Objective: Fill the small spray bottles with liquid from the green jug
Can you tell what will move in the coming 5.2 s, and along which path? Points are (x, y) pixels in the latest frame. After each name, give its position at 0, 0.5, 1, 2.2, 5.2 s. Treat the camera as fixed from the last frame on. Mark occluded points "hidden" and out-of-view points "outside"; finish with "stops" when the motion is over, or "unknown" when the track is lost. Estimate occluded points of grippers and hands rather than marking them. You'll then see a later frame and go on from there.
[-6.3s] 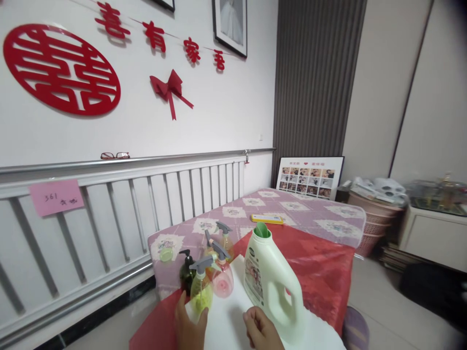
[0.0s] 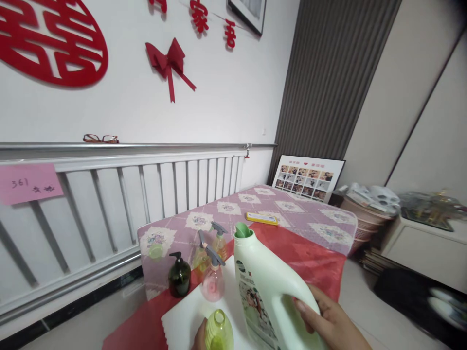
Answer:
pale green detergent jug: (271, 297) (272, 303) (273, 310) (267, 312) hidden

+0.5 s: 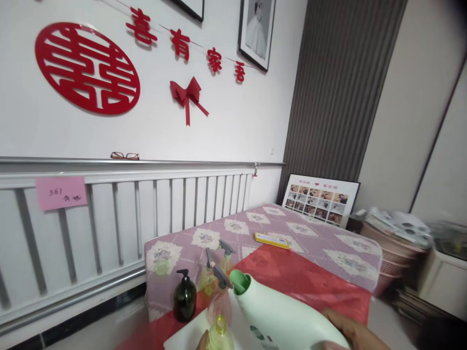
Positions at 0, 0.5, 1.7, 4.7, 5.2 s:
pale green detergent jug: (283, 336) (284, 344) (277, 347) hidden hidden

